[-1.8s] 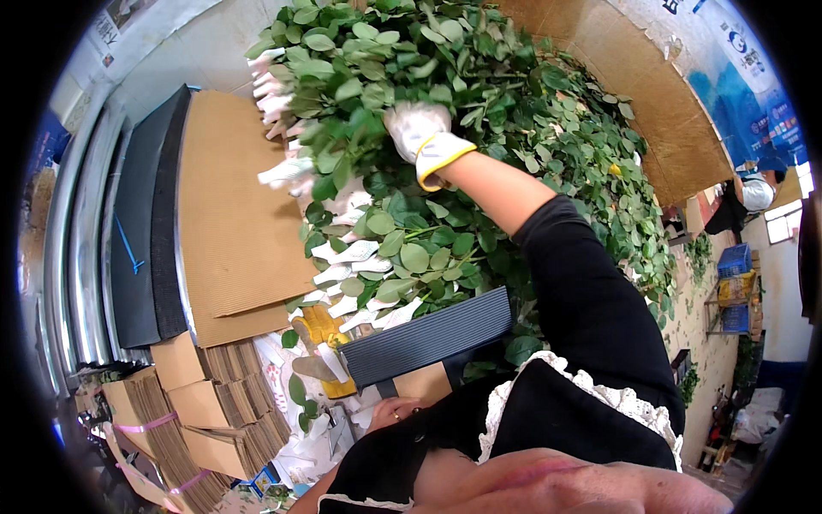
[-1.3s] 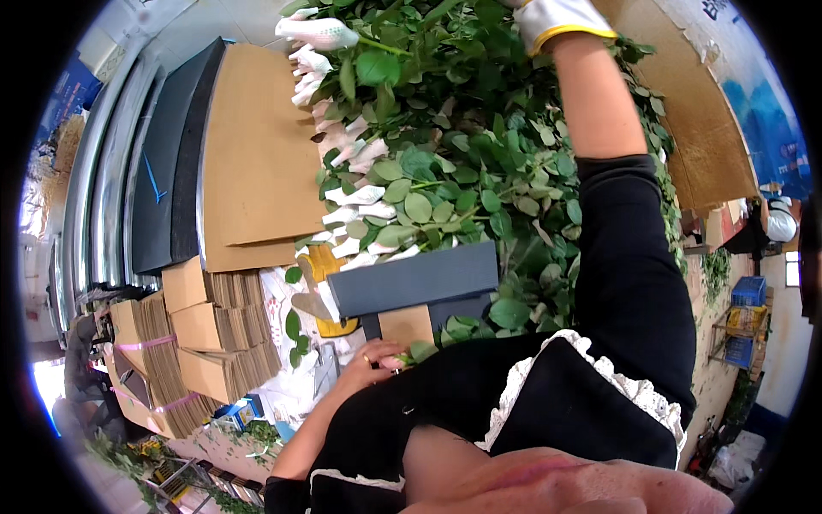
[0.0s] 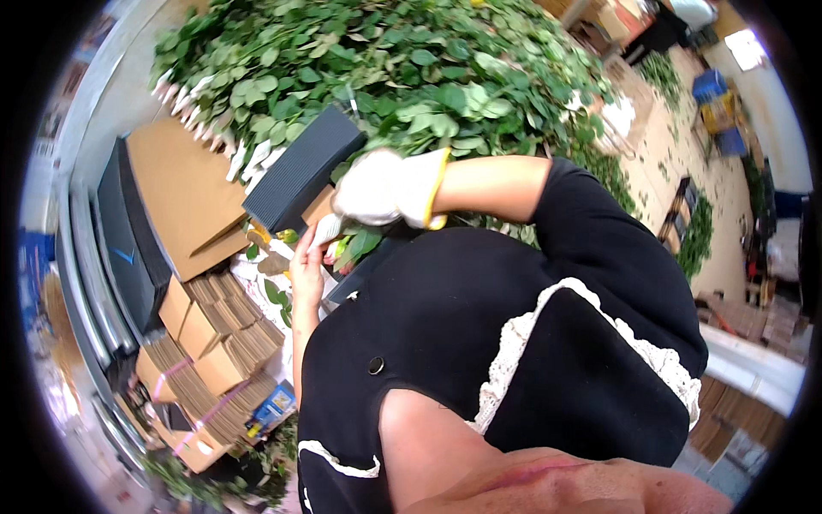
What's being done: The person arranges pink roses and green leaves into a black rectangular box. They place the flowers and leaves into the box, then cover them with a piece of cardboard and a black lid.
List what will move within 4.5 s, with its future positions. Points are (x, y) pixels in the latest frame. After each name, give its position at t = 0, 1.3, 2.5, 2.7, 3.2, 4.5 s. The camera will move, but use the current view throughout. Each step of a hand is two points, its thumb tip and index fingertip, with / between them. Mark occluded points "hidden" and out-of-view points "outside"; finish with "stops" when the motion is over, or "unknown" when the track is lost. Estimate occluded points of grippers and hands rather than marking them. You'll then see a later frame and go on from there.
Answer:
small bunch of leafy pink roses: hidden hidden (226, 86) (233, 79) (200, 80) (250, 111)
left hand: (318, 243)/(320, 226) (362, 271)/(358, 251) (288, 283)/(283, 264) (241, 245)/(241, 234) (242, 150)/(228, 137) (216, 160)/(213, 151)
right hand: (360, 206)/(355, 203) (301, 35)/(290, 31) (269, 50)/(264, 47) (263, 33)/(263, 33) (227, 16)/(226, 13) (296, 54)/(298, 50)

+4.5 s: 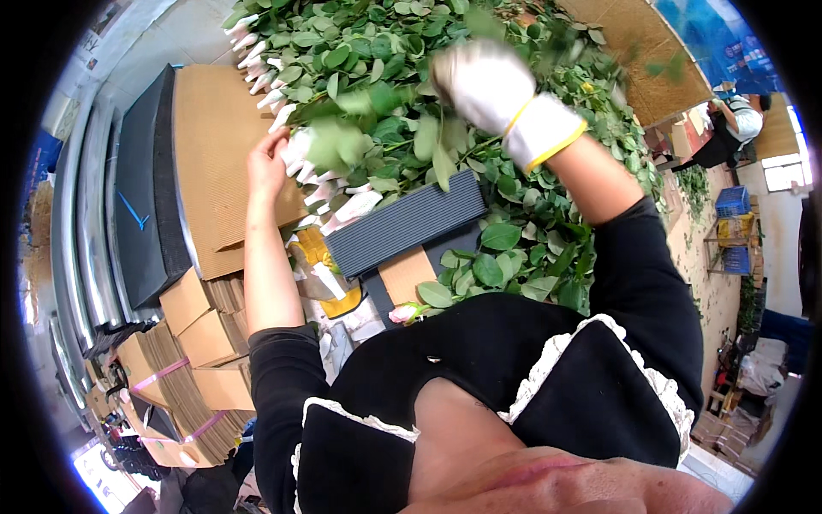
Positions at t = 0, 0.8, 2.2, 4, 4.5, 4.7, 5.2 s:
small bunch of leafy pink roses: (366, 116) (425, 99) (424, 131) (587, 32) (595, 8) (424, 38) (378, 76)
left hand: (286, 141)/(286, 128) (315, 107)/(315, 96) (324, 147)/(336, 157) (307, 130)/(303, 125) (289, 110)/(283, 108) (286, 56)/(283, 43) (297, 77)/(305, 60)
right hand: (448, 80)/(451, 76) (481, 83)/(482, 78) (477, 160)/(477, 160) outside outside outside (342, 59)/(310, 14)

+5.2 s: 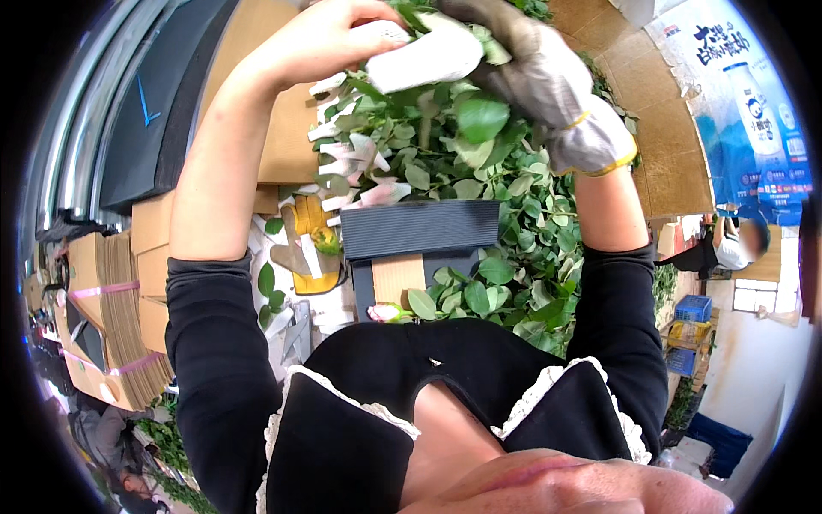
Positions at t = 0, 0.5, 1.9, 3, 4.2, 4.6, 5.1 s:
small bunch of leafy pink roses: (469, 84) (492, 62) (596, 71) (447, 238) hidden hidden (472, 310)
left hand: (387, 45)/(398, 33) (393, 45)/(391, 41) (336, 82)/(332, 80) (274, 289)/(310, 208) (319, 323)/(308, 294) (401, 322)/(421, 301) (398, 328)/(400, 294)
right hand: (460, 54)/outside (513, 10)/outside (763, 200)/(775, 177) (462, 211)/(429, 172) unknown

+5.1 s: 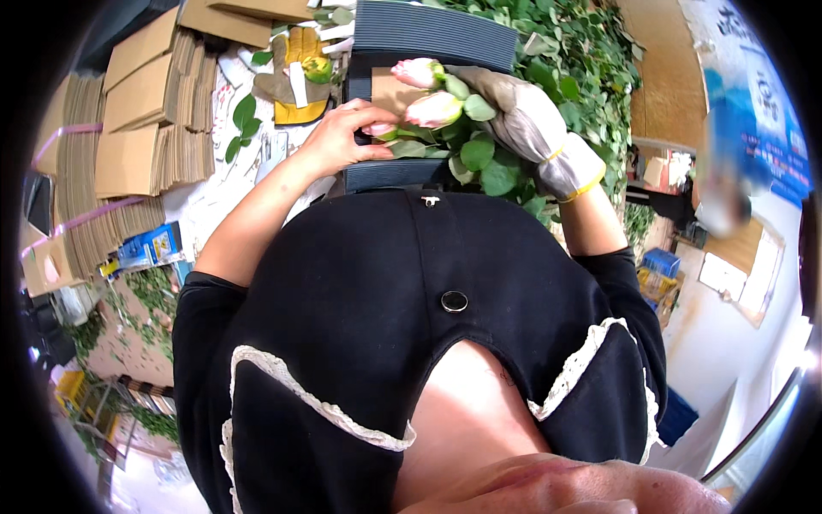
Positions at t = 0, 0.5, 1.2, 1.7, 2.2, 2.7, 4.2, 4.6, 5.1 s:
small bunch of leafy pink roses: (482, 116) (502, 98) (456, 92) (464, 106) (482, 102) (430, 138) (456, 124) stops
left hand: (387, 155)/(393, 116) (386, 144)/(397, 111) (392, 137)/(396, 100) (389, 137)/(395, 101) (382, 124)/(392, 103) (370, 120)/(380, 80) (356, 109)/(367, 75) (375, 123)/(379, 80) (364, 156)/(378, 115)
right hand: (472, 97)/(453, 67) (476, 95)/(453, 65) (421, 140)/(414, 124) (408, 152)/(407, 146) (398, 133)/(401, 125) (412, 99)/(409, 93) (513, 126)/(516, 105) (524, 136)/(519, 117) outside

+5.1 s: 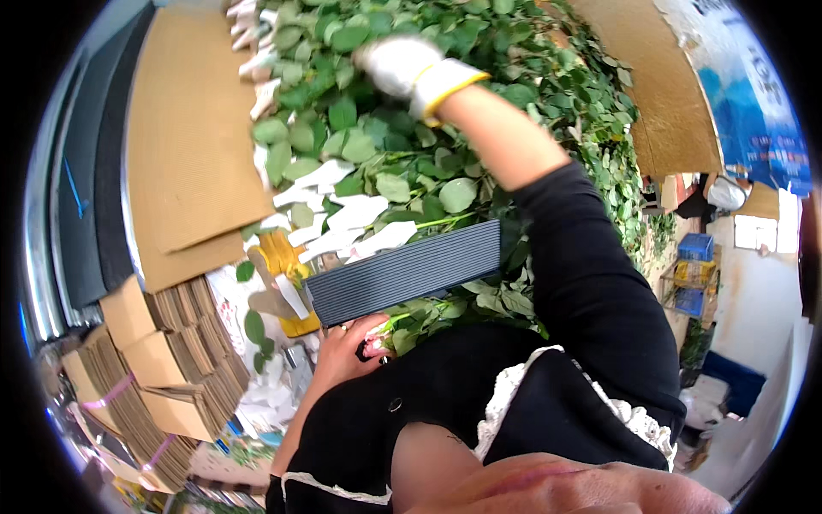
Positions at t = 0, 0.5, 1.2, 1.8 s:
long-stemmed rose with white net sleeve: hidden hidden outside (575, 20)
left hand: (379, 350)/(381, 313) (394, 347)/(390, 309) (369, 339)/(372, 309) (378, 332)/(372, 293)
right hand: (390, 62)/(379, 56) (514, 167)/(499, 151) outside (603, 63)/(598, 51)

